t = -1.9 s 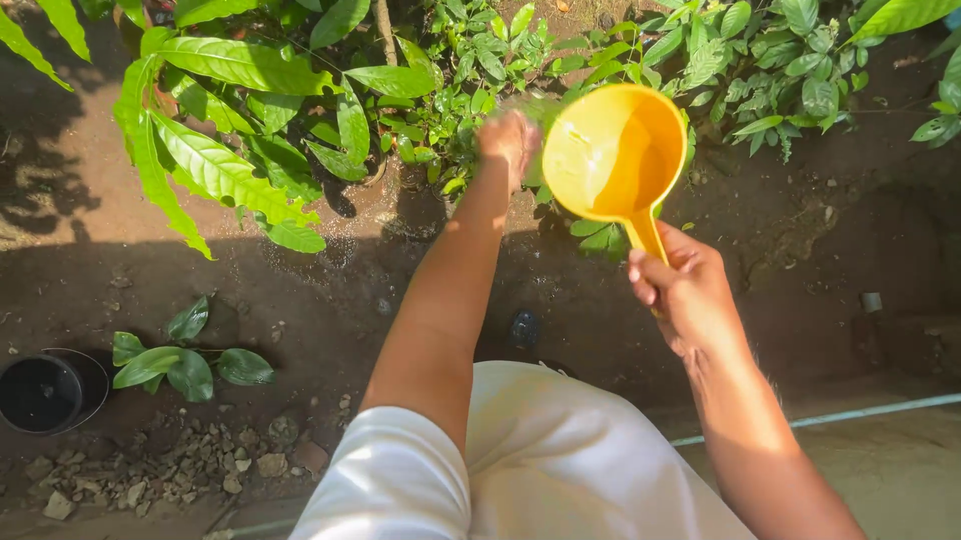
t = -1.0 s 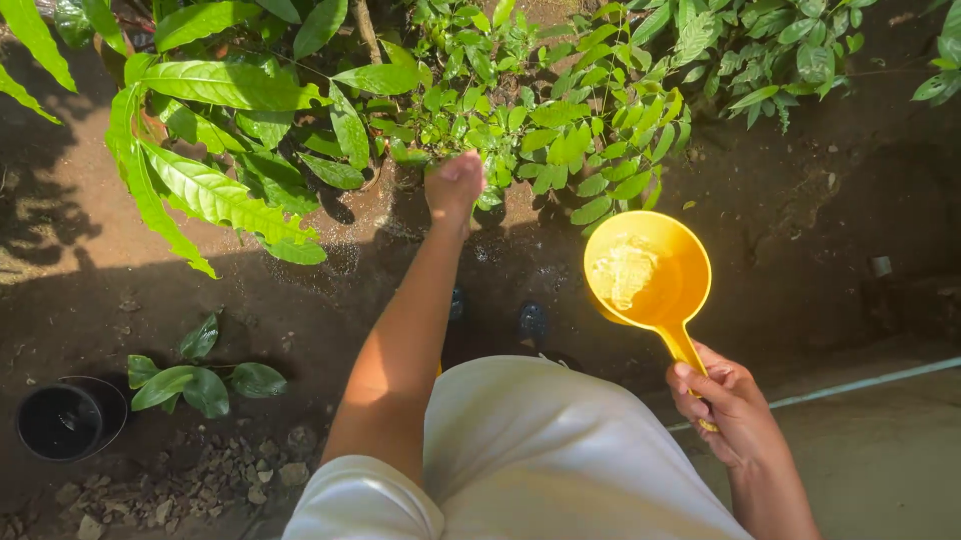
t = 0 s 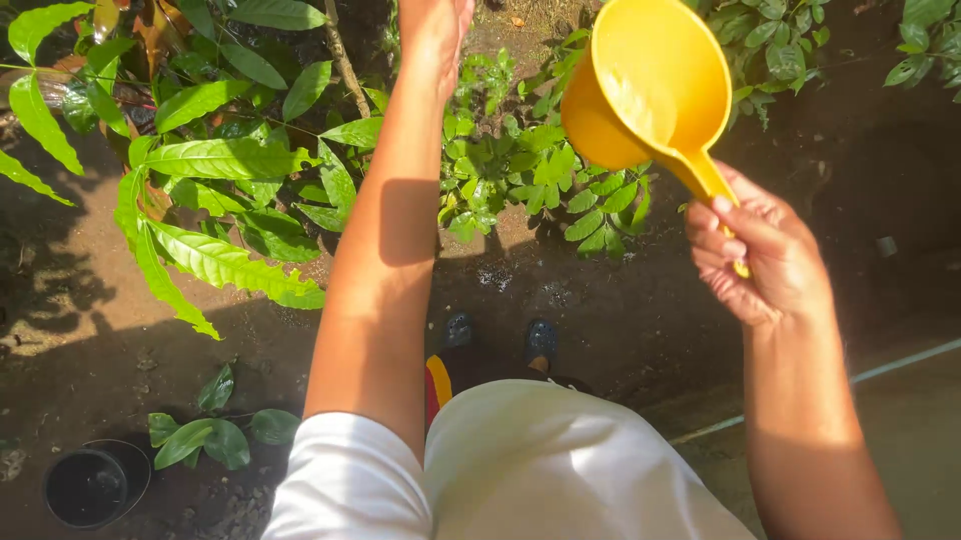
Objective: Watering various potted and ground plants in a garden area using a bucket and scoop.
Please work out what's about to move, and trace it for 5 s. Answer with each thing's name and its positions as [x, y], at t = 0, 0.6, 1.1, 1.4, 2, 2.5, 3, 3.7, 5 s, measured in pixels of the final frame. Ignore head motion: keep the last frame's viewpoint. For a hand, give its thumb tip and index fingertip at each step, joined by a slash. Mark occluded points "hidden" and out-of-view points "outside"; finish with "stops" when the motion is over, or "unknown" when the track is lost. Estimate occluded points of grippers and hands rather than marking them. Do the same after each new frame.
yellow plastic scoop: [649, 87] [648, 301] [621, 18] outside [519, 310] [351, 433] outside outside [28, 499]
left hand: outside [523, 224]/[529, 220] [525, 68]/[521, 61] outside [352, 456]/[348, 450] outside/[321, 534] outside outside outside
right hand: [722, 200]/[696, 165] [680, 384]/[679, 338] [607, 150]/[637, 112] [639, 72]/outside [596, 371]/[580, 358] [449, 440]/[428, 427] outside/[254, 538] outside [60, 502]/[48, 492]

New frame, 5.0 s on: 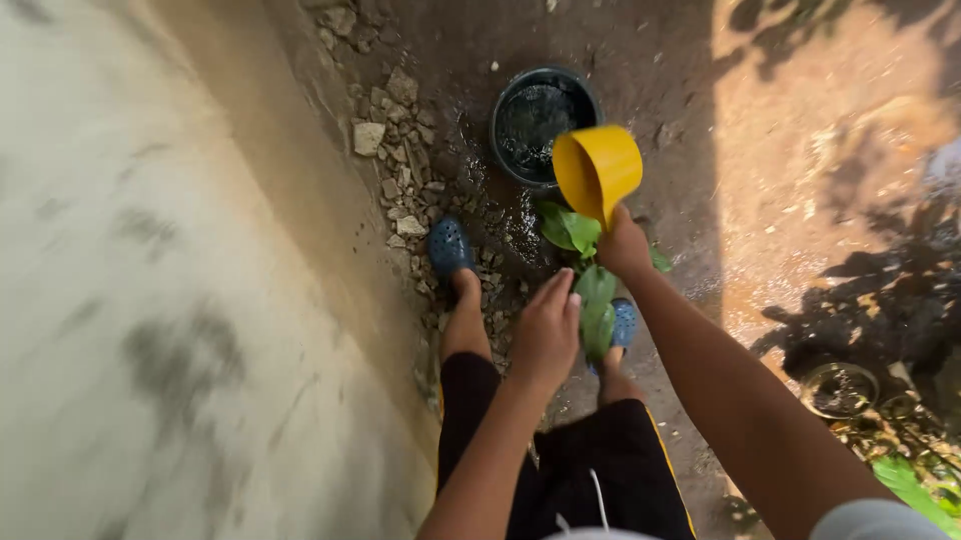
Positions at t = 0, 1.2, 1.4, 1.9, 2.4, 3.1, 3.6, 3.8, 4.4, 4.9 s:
yellow plastic scoop: [598, 171] [583, 141] [677, 223] outside outside outside outside outside outside outside
left hand: [574, 295]/[567, 268] [555, 265]/[549, 244] [630, 297]/[597, 248] outside outside outside outside outside outside outside
right hand: [602, 233]/[612, 207] [593, 204]/[594, 225] [682, 314]/[669, 321] outside outside outside outside outside outside outside

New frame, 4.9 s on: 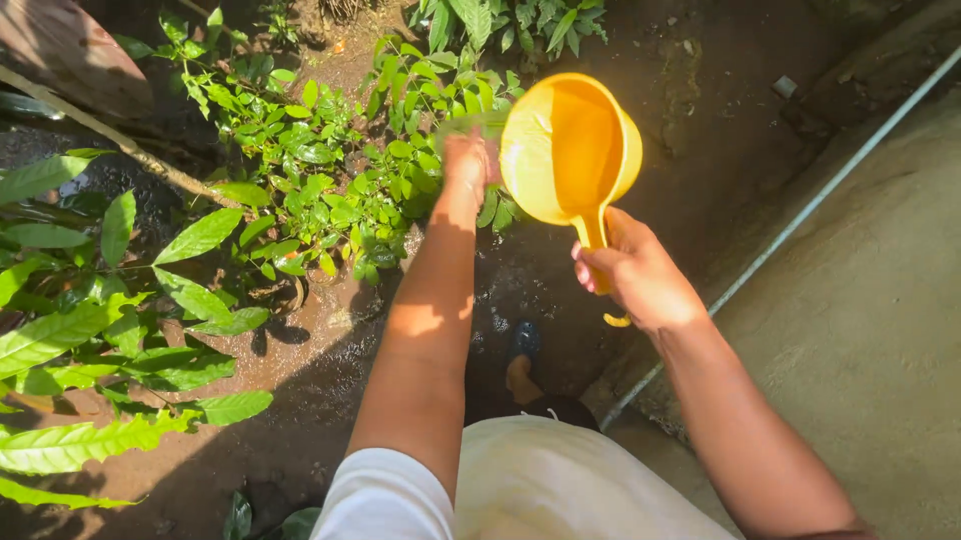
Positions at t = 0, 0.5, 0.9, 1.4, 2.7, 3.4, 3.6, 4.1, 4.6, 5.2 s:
yellow plastic scoop: [572, 153] [582, 213] [597, 280] [527, 118] [520, 102] [587, 278] [567, 254] [544, 97] [491, 323] [294, 470]
left hand: [477, 122]/[485, 133] [423, 92]/[425, 76] [436, 174]/[437, 161] [442, 104]/[452, 114] [419, 97]/[441, 108] [452, 219]/[456, 213] [480, 231]/[485, 228] [365, 101]/[356, 84] [334, 488]/[328, 487] outside
right hand: [582, 253]/[576, 233] [610, 303]/[600, 303] [616, 358]/[608, 351] [548, 220]/[538, 211] [534, 219]/[529, 169] [605, 355]/[597, 347] [572, 346]/[568, 311] [551, 226]/[570, 147] [547, 370]/[538, 371] [384, 489]/[379, 486]

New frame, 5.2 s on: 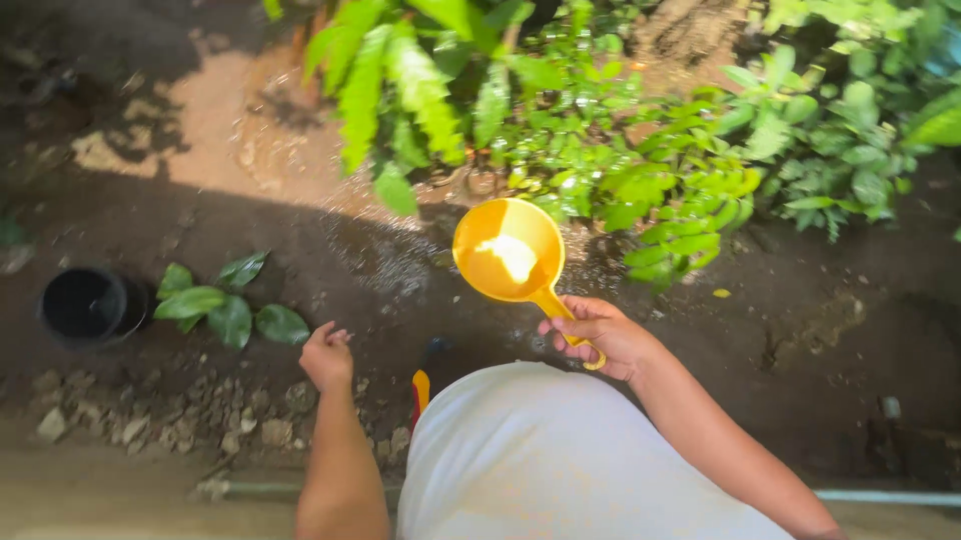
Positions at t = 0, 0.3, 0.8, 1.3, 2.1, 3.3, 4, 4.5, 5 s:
yellow plastic scoop: [509, 252] [419, 260] [276, 307] [134, 285] outside [76, 263] [39, 257] [67, 240] [404, 303]
black plastic bucket: [92, 306] [92, 306] [92, 306] [92, 306] [92, 306] [92, 306] [44, 291] [104, 263] [399, 317]
left hand: [332, 336]/[332, 323] [280, 398]/[279, 393] [274, 446]/[268, 444] [215, 461]/[217, 460] [106, 459]/[109, 461] [114, 335]/[120, 349] [45, 331]/[44, 336] [50, 301]/[55, 294] [332, 310]/[333, 307]
right hand: [555, 324]/[545, 321] [471, 314]/[470, 313] [344, 328]/[345, 321] [214, 275]/[212, 273] [23, 278]/[27, 271] [63, 283]/[84, 275] [29, 284]/[51, 269] [103, 302]/[102, 261] [382, 375]/[408, 350]

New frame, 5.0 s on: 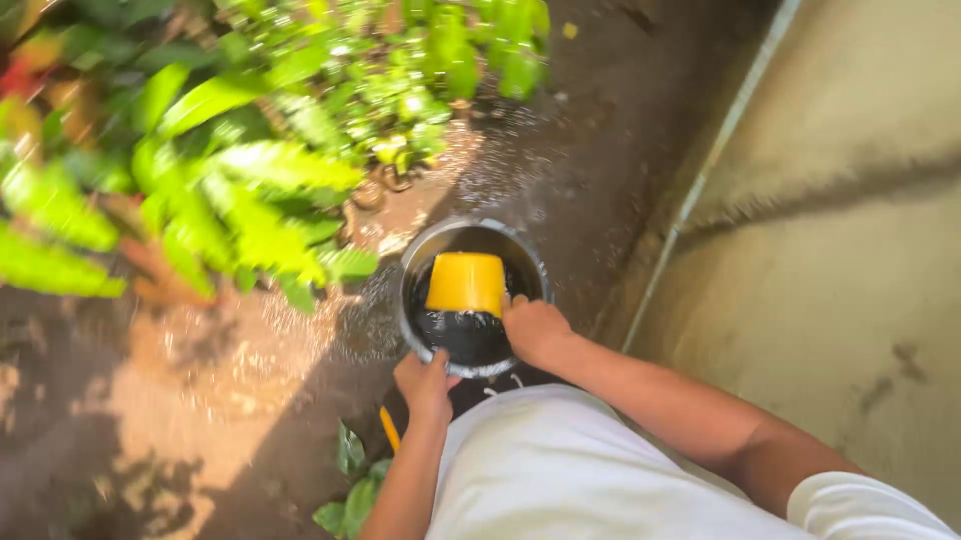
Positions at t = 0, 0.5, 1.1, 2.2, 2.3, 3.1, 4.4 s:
yellow plastic scoop: [467, 285] [558, 198] [572, 30] outside outside outside outside
black plastic bucket: [473, 300] [582, 200] [501, 143] [505, 162] [502, 164] [524, 165] [531, 161]
left hand: [443, 353]/[440, 351] [533, 222]/[533, 219] [484, 174]/[482, 174] [526, 210]/[521, 210] [528, 212]/[523, 212] [558, 199]/[552, 198] [567, 199]/[563, 197]
right hand: [522, 329]/[509, 300] [605, 250]/[601, 251] [618, 88]/[612, 91] outside outside outside outside

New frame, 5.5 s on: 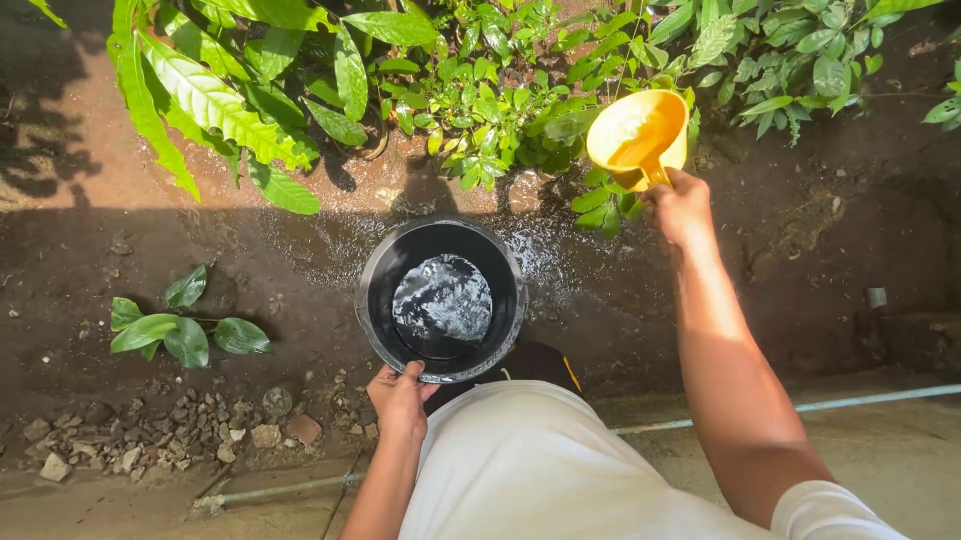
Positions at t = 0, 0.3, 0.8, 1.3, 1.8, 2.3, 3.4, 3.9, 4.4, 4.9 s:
yellow plastic scoop: [640, 139] [626, 162] [621, 150] [655, 116] [629, 174] [638, 82] [434, 288] [426, 308] [462, 179] [507, 147]
black plastic bucket: [441, 300] [441, 296] [441, 298] [448, 295] [463, 298] [456, 294] [448, 296] [426, 296] [398, 310] [393, 309]
left hand: [419, 362]/[418, 356] [420, 358]/[416, 355] [419, 360]/[418, 353] [425, 356]/[424, 347] [435, 356]/[436, 345] [430, 355]/[430, 344] [407, 341]/[409, 328] [393, 345]/[390, 331] [375, 362]/[373, 352] [375, 363]/[372, 353]
right hand: [653, 187]/[647, 173] [688, 207]/[671, 193] [627, 185]/[626, 175] [699, 161]/[690, 151] [632, 207]/[636, 194] [668, 134]/[660, 114] [519, 306]/[473, 287] [499, 339]/[481, 325] [515, 228]/[497, 204] [572, 196]/[553, 174]

